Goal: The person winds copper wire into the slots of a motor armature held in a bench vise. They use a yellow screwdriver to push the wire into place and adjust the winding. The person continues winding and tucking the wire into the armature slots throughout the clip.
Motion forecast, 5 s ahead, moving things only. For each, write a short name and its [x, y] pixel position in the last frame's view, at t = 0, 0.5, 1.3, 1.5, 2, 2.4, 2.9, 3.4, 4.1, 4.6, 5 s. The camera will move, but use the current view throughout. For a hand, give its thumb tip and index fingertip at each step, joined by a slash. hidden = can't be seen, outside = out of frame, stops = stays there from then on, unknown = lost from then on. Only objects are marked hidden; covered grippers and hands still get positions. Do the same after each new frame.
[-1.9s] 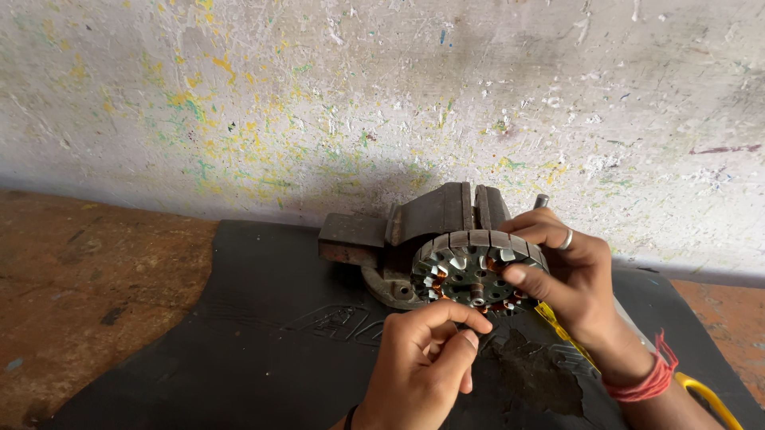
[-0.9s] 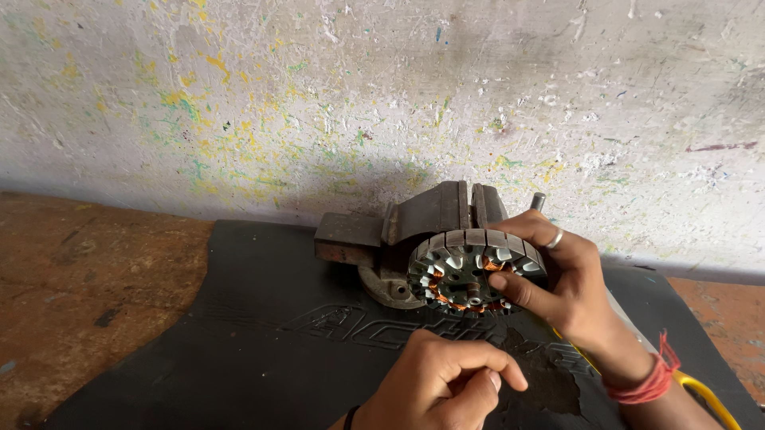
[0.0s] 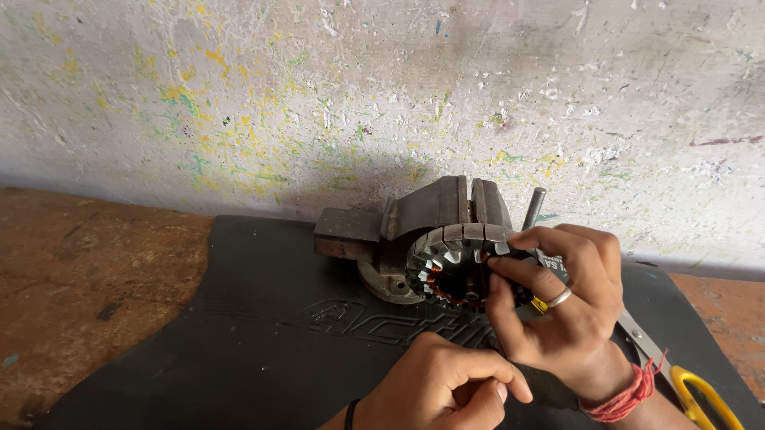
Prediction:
thin copper wire strand: [491, 322] [508, 365] [428, 363] [483, 350] [464, 303] [483, 325] [483, 282] [529, 298] [546, 311] [526, 325] [482, 294]
left hand: [499, 393]/[513, 402] outside [457, 314]/[473, 319] [451, 362]/[465, 379] [461, 303]/[478, 302] [474, 389]/[490, 394] [457, 297]/[450, 282] [503, 354]/[489, 265] [507, 367]/[510, 304] [527, 399]/[520, 315] outside/[550, 358]
right hand: [501, 275]/[502, 261] [490, 287]/[488, 277] [510, 305]/[487, 283] [494, 289]/[491, 277] outside/[453, 426] [492, 286]/[492, 270] [512, 265]/[528, 267] [532, 269]/[560, 284] [538, 240]/[536, 227] [498, 259]/[506, 223] [493, 271]/[491, 225]

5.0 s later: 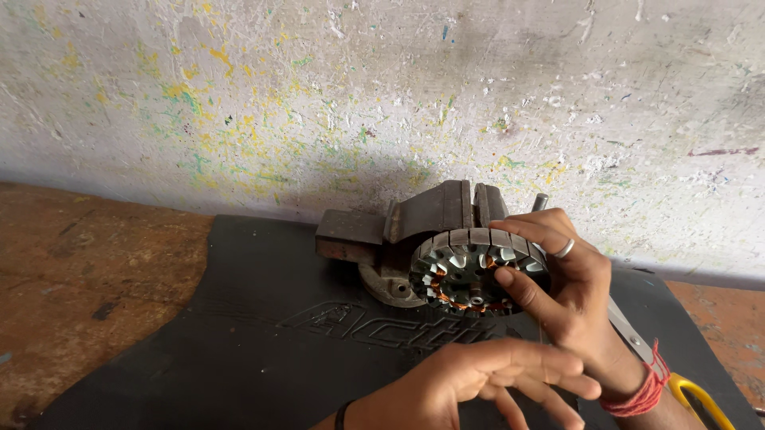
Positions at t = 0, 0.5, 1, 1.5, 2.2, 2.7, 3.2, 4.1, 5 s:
thin copper wire strand: [493, 299] [468, 318] [488, 334] [502, 349] [506, 355] [514, 350] [471, 299] [514, 297] [525, 271]
left hand: outside/[560, 364] [455, 362]/[471, 373] [480, 409]/[469, 421] outside outside outside [471, 310]/[487, 316] [479, 311]/[498, 299] [509, 340]/[508, 276]
right hand: [501, 276]/[500, 229] [494, 279]/[489, 230] [493, 283]/[486, 252] [490, 287]/[492, 254] [488, 279]/[530, 245] [499, 303]/[500, 291] outside [528, 279]/[535, 277] [527, 249]/[537, 232]

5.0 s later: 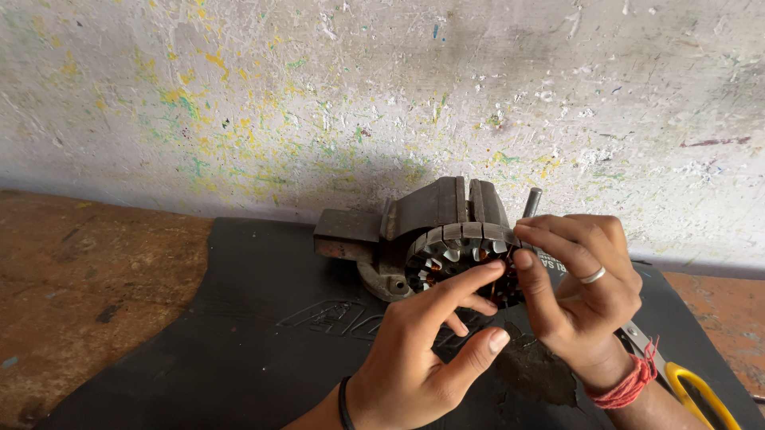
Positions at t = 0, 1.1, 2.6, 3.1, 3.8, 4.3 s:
thin copper wire strand: [516, 265] [459, 303] [505, 290] [499, 271] [516, 305] [484, 294]
left hand: [501, 333]/[499, 270] [451, 323]/[463, 300] [491, 344]/[499, 326] [471, 303]/[473, 251] [503, 351]/[493, 281] [485, 322]/[472, 293]
right hand: [518, 243]/[527, 226] [479, 279]/[478, 239] [515, 273]/[518, 268] [506, 268]/[520, 262] [529, 242]/[527, 239] [506, 254]/[511, 222]

